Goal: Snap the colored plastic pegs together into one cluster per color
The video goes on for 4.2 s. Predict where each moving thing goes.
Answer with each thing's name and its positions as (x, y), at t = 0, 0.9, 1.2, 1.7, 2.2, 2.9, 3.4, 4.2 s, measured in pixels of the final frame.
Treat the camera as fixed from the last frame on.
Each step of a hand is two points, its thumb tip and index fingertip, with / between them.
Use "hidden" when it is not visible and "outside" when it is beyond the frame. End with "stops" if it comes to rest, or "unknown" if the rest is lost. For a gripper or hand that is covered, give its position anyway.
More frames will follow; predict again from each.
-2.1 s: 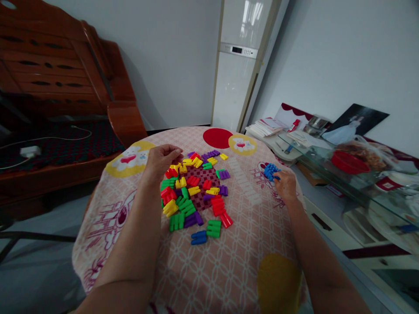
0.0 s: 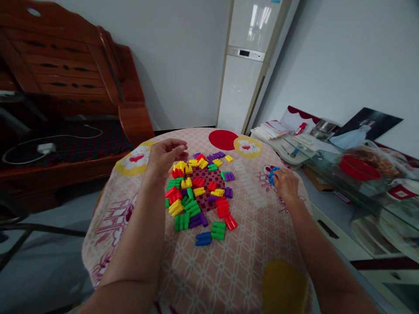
purple plastic peg: (229, 176) (235, 172) (247, 170) (244, 165) stops
purple plastic peg: (195, 222) (195, 222) (195, 222) (195, 222) (195, 222) (201, 197) (215, 172) (248, 168)
left hand: (187, 147)/(186, 146) (184, 157)/(183, 157) (185, 160)/(185, 160) (188, 163)/(187, 163) (173, 166)/(174, 164) (175, 166)/(177, 165) (175, 165)/(177, 164) (189, 158)/(191, 157)
right hand: (274, 176)/(272, 176) (237, 173)/(237, 172) (248, 172)/(247, 170) (243, 168)/(244, 166) (205, 195)/(204, 196) (202, 202)/(202, 197) (216, 174)/(218, 177) (251, 166)/(250, 167)

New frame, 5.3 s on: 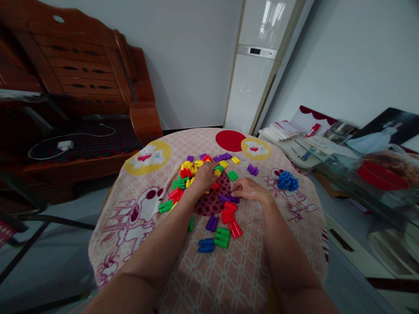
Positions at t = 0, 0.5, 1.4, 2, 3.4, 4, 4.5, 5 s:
purple plastic peg: (234, 198) (252, 177) (257, 172) (255, 175) hidden hidden hidden hidden
purple plastic peg: (224, 199) (224, 199) (224, 199) hidden (252, 164) (257, 172) hidden hidden
purple plastic peg: (212, 223) (212, 223) (212, 223) (212, 223) (212, 223) (212, 223) (212, 223) (208, 215)
left hand: (216, 176)/(220, 165) (224, 179)/(227, 176) (225, 181)/(228, 180) (222, 208)/(230, 202) (224, 176)/(226, 172) (221, 174)/(223, 172) (212, 167)/(213, 166) (211, 166)/(213, 166)
right hand: (234, 195)/(234, 196) (255, 178)/(255, 177) (257, 177)/(257, 171) (258, 171)/(255, 165) (254, 165)/(253, 165) (260, 166)/(261, 167) (231, 181)/(230, 185) (212, 213)/(216, 213)

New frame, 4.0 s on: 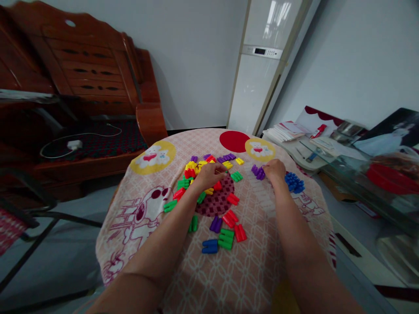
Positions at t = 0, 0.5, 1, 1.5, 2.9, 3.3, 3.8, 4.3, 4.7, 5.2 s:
purple plastic peg: (216, 224) (216, 224) (214, 216) (262, 159) hidden hidden hidden hidden hidden hidden
purple plastic peg: (231, 157) (231, 157) (231, 157) (231, 157) (231, 157) (222, 162) (240, 178) (260, 169) (256, 170) hidden
left hand: (225, 175)/(227, 173) (216, 167)/(217, 166) (216, 167)/(217, 167) (216, 167)/(218, 166) (186, 155)/(187, 153) (188, 157)/(188, 156) (197, 159)/(198, 157) (204, 160)/(204, 160) (204, 160)/(204, 160) (196, 161)/(198, 159)
right hand: (265, 167)/(265, 168) (236, 182)/(234, 186) (216, 214)/(220, 214) (266, 159)/(262, 159) (229, 159)/(227, 155) (217, 165)/(220, 164) (238, 183)/(234, 179) (260, 168)/(259, 166) (256, 169)/(255, 169) (253, 170)/(252, 171)

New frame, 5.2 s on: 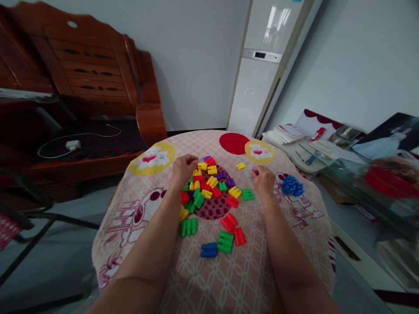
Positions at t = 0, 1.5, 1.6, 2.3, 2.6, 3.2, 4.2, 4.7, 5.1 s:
purple plastic peg: hidden hidden hidden hidden (214, 168) (227, 173) (253, 168) hidden hidden
purple plastic peg: hidden hidden hidden hidden hidden hidden (230, 182) (230, 179) (249, 172)
left hand: (196, 163)/(198, 160) (191, 186)/(201, 183) (189, 185)/(197, 181) (191, 191)/(195, 183) (219, 170)/(217, 169) (226, 169)/(224, 178) (211, 169)/(214, 166) (215, 177)/(219, 174) (215, 177)/(218, 175)
right hand: (253, 172)/(251, 173) (235, 181)/(231, 180) (235, 181)/(231, 181) (235, 181)/(232, 182) (231, 180)/(229, 180) (229, 174)/(228, 174) (250, 168)/(252, 168) (227, 183)/(229, 180) (250, 170)/(251, 170)

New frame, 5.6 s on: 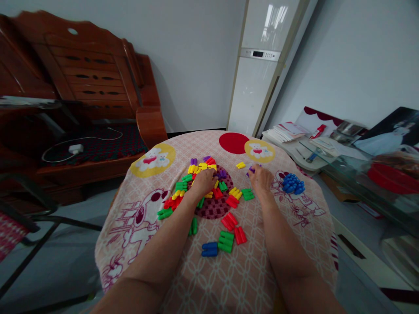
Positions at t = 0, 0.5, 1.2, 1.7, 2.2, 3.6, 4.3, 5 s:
purple plastic peg: hidden (220, 175) (227, 176) (250, 172) hidden hidden hidden hidden
purple plastic peg: hidden hidden hidden (223, 174) (223, 179) (257, 175) hidden hidden
purple plastic peg: (194, 161) (194, 161) (194, 161) (194, 161) (194, 161) (194, 161) (194, 161) (243, 164)
left hand: (215, 178)/(216, 176) (219, 181)/(223, 175) (225, 177)/(225, 171) (218, 171)/(219, 167) (223, 179)/(228, 174) (227, 180)/(230, 179) (200, 166)/(202, 166) (237, 174)/(242, 168)
right hand: (250, 171)/(252, 171) (226, 179)/(221, 174) (227, 180)/(223, 173) (252, 174)/(251, 174) (247, 171)/(248, 172) (261, 177)/(258, 177) (256, 170)/(255, 172) (248, 167)/(245, 164)

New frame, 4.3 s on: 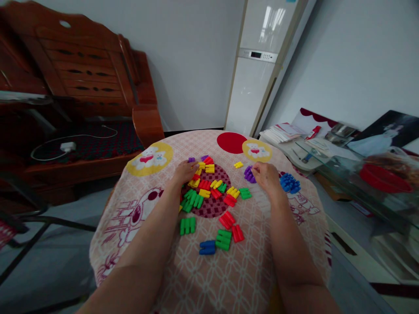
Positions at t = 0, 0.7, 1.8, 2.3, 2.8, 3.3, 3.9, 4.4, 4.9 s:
blue plastic peg: (208, 248) (208, 248) (208, 248) (208, 248) (208, 248) (216, 214) (267, 175) stops
purple plastic peg: (191, 160) (241, 164) (264, 182) (260, 179) hidden hidden hidden hidden hidden
left hand: (197, 165)/(199, 166) (235, 173)/(240, 167) (234, 177)/(238, 174) (230, 174)/(234, 172) (203, 154)/(204, 154) (197, 152)/(199, 151) (200, 152)/(201, 153) (196, 155)/(199, 153) unknown
right hand: (254, 169)/(252, 171) (246, 167)/(243, 164) (264, 179)/(262, 180) (266, 176)/(261, 177) (207, 236)/(209, 229) (211, 208)/(213, 210) (271, 170)/(270, 171) (268, 170)/(267, 171) (280, 161)/(277, 162)

